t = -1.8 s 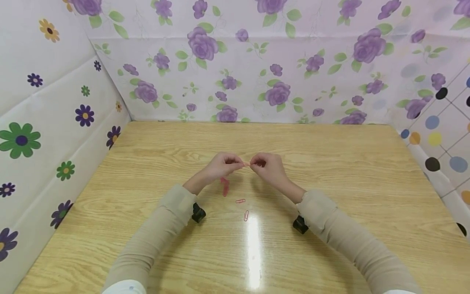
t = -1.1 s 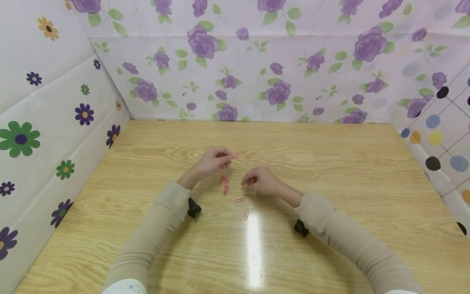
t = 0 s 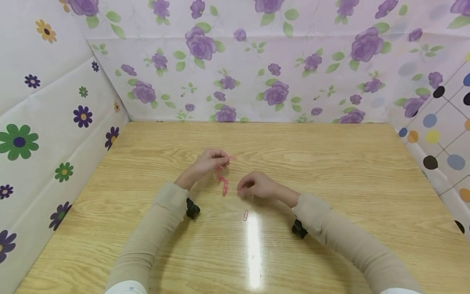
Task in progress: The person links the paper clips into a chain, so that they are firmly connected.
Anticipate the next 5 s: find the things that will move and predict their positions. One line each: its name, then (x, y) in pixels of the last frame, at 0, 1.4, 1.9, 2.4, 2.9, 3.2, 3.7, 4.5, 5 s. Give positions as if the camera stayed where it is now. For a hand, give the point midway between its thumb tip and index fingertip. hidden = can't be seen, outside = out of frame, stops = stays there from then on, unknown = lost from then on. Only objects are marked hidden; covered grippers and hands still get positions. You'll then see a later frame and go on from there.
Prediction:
pink paper clip: (239, 194) (245, 165) (246, 165) (244, 167) stops
pink paper clip: (245, 216) (245, 216) (245, 216) (245, 216) (245, 216) (245, 216) (245, 216) (245, 216) (250, 197)
left hand: (226, 159) (235, 163) stops
right hand: (237, 191) (244, 165) (246, 164) (245, 168) (244, 169) (246, 180) (245, 202) (245, 212) (250, 195)

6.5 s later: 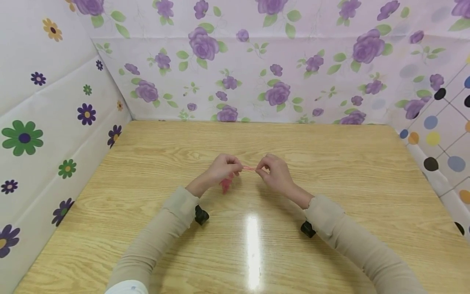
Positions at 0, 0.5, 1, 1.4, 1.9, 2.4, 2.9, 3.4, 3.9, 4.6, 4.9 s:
pink paper clip chain: (226, 182) (227, 183) (222, 179) (213, 175) (210, 173) (217, 176) (236, 183) (242, 183) (243, 184) (252, 197) (254, 198)
pink paper clip: (253, 169) (250, 171) (232, 151) hidden hidden hidden hidden hidden hidden hidden hidden
left hand: (240, 168) (242, 168) (228, 151) (206, 143) (201, 143) (210, 148) (221, 153) (220, 153) (222, 156) (236, 170) (246, 178)
right hand: (253, 170) (251, 170) (243, 171) (231, 187) (226, 191) (240, 180) (259, 175) (272, 179) (275, 186) (270, 174) (269, 175)

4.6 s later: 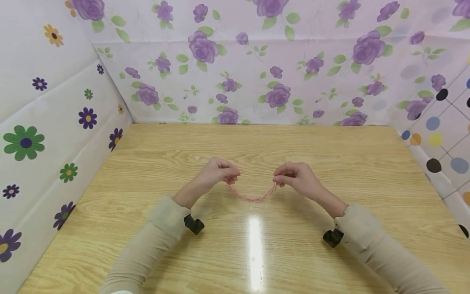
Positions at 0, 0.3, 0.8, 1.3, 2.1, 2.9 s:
left hand: (236, 173) (246, 181) (257, 184) (257, 182) (259, 179) (252, 172)
right hand: (270, 177) (269, 178) (265, 175) (264, 176) (265, 178) (261, 196)

